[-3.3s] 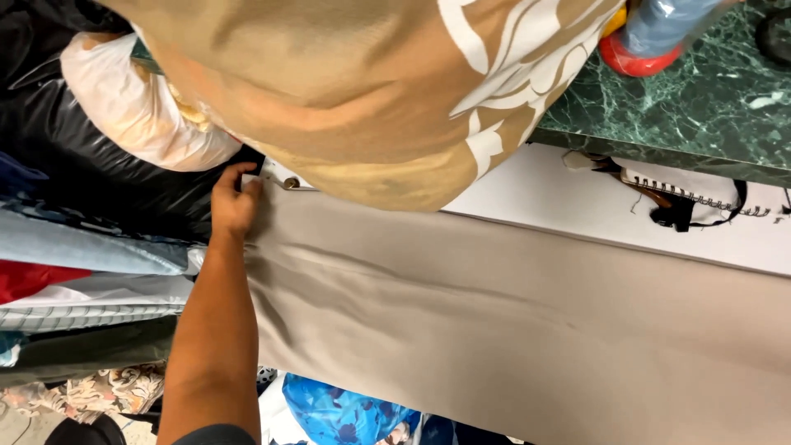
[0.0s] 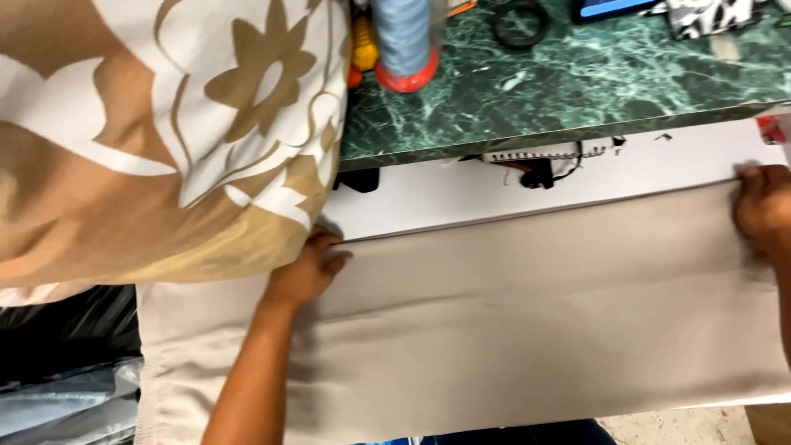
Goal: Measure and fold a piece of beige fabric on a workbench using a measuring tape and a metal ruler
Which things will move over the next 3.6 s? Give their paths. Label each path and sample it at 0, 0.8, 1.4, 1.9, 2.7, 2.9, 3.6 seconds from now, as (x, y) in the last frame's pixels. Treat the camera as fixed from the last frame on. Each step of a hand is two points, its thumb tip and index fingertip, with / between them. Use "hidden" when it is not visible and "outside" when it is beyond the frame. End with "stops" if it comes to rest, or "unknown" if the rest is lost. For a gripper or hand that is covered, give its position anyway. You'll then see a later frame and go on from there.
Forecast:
beige fabric: (482, 315) (478, 307) (469, 302) (499, 288) (448, 313) (451, 311) (455, 326)
left hand: (348, 256)/(341, 240) (411, 243)/(406, 241) (498, 235)/(490, 219) (555, 231)/(549, 203) (751, 189)/(740, 179) (786, 215)/(775, 196) outside

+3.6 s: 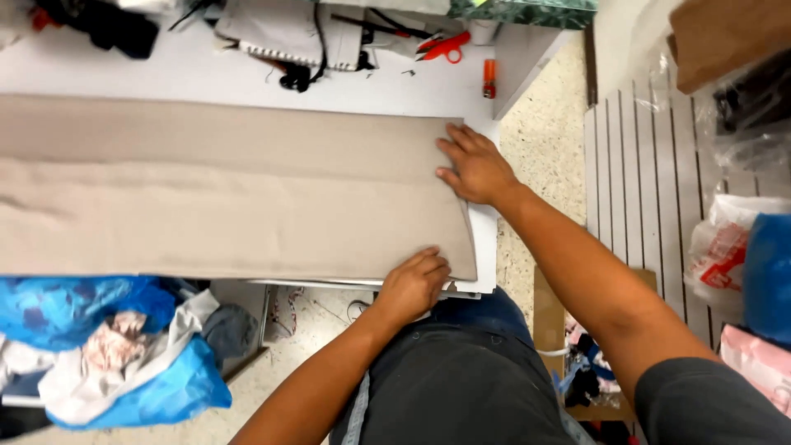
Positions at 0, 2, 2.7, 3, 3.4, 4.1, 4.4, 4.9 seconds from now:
light blue measuring tape: (358, 408) hidden hidden (314, 346) (413, 297) (465, 230) (506, 196) (517, 206)
right hand: (439, 172)/(440, 143) (416, 101)/(419, 86) outside outside outside (494, 187)/(486, 187) (485, 161)/(465, 129) (466, 128)/(468, 126)

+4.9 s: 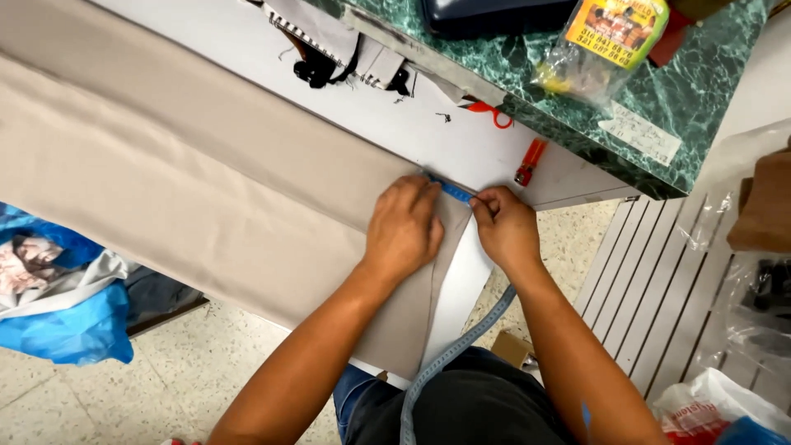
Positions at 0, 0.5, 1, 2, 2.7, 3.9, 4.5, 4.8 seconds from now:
light blue measuring tape: (484, 321) (485, 315) (488, 311) (501, 322) (499, 322) (490, 311) (493, 295) (488, 301)
left hand: (436, 219)/(438, 187) (443, 220)/(457, 191) (450, 235)/(461, 198) (467, 241)/(466, 200) (466, 240)/(467, 201) (467, 244)/(465, 199) (472, 251)/(464, 201) (472, 250)/(463, 201)
right hand: (474, 202)/(478, 199) (480, 224)/(474, 211) (478, 207)/(475, 214) (502, 211)/(491, 203) (503, 212)/(491, 203) (504, 237)/(508, 213) (479, 155)/(476, 137) (479, 163)/(476, 148)

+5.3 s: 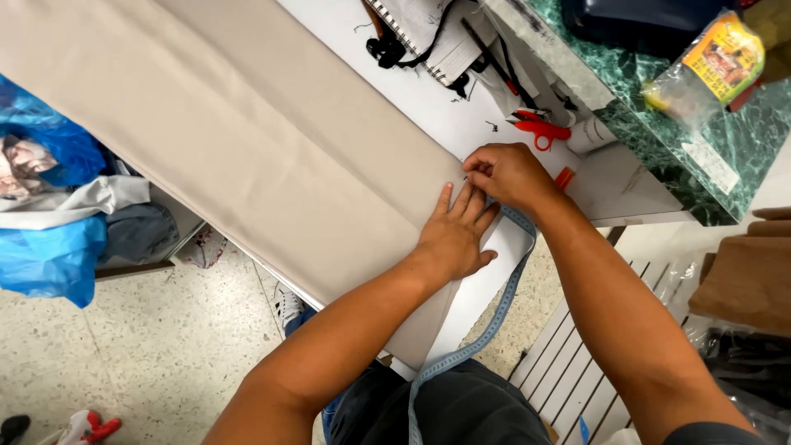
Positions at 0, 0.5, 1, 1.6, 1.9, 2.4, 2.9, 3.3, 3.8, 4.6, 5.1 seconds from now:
light blue measuring tape: (507, 300) (508, 300) (510, 299) (466, 336) (505, 290) (429, 428) (424, 435) (451, 431) (449, 440) (446, 439) (447, 433)
small dark red tailor's chalk: (473, 169) (472, 173) (503, 157) hidden hidden hidden hidden hidden hidden hidden hidden
left hand: (496, 254)/(495, 206) (496, 252)/(495, 206) (496, 252)/(496, 207) (514, 294)/(526, 251) (526, 391)/(536, 360) (394, 352)/(387, 341) (399, 369)/(398, 358) (409, 377)/(411, 367) (408, 381)/(416, 360) (407, 381)/(418, 359) (414, 384)/(419, 360)
right hand: (474, 177)/(467, 169) (474, 176)/(468, 171) (506, 155)/(513, 142) (519, 243)/(540, 234) (548, 237)/(549, 235) (424, 396)/(427, 379) (427, 365)/(422, 373) (424, 365)/(428, 384) (435, 367)/(439, 384) (433, 368)/(433, 385) (447, 373)/(448, 373)

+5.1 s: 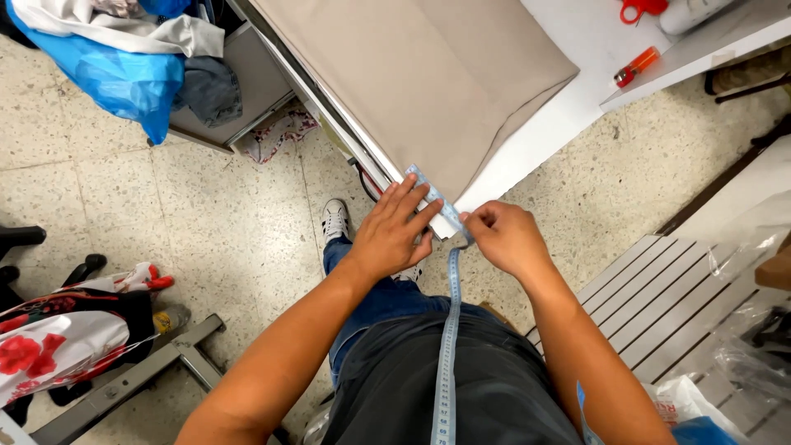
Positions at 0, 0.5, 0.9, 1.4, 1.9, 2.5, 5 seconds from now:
light blue measuring tape: (455, 278) (441, 266) (434, 272) (435, 277) (434, 282) (430, 283) hidden
left hand: (432, 230)/(442, 203) (417, 230)/(443, 206) (415, 231)/(441, 207) (411, 232)/(440, 205) (412, 233)/(441, 204) (412, 233)/(442, 203) (196, 52)/(197, 38)
right hand: (467, 220)/(468, 227) (453, 183)/(441, 164) (440, 191)/(436, 177) (426, 165)/(422, 159) (416, 163)/(414, 159) (417, 163)/(415, 162) (575, 54)/(585, 55)

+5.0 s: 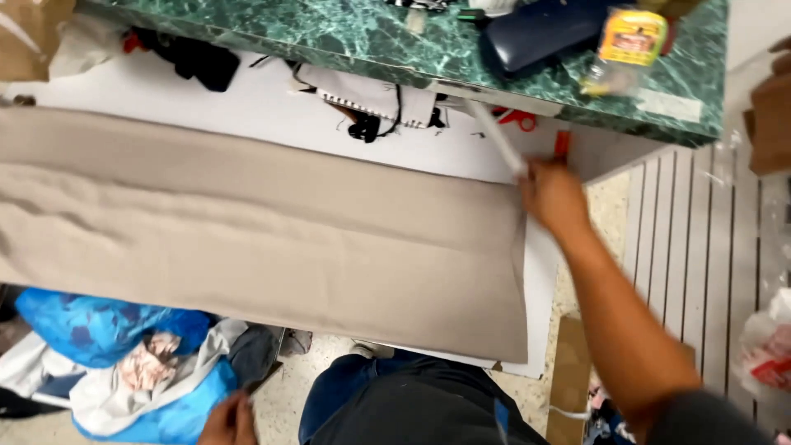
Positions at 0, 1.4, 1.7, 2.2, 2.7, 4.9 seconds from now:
metal ruler: (499, 138) (465, 272) (463, 269) (463, 268) (461, 270) (468, 281)
left hand: (260, 375)/(252, 363) (461, 243)/(462, 211) stops
right hand: (519, 181)/(523, 171) (445, 364)/(461, 338) (451, 361)/(460, 347) (447, 358)/(451, 353) (442, 359)/(451, 344) (500, 267)/(502, 250)

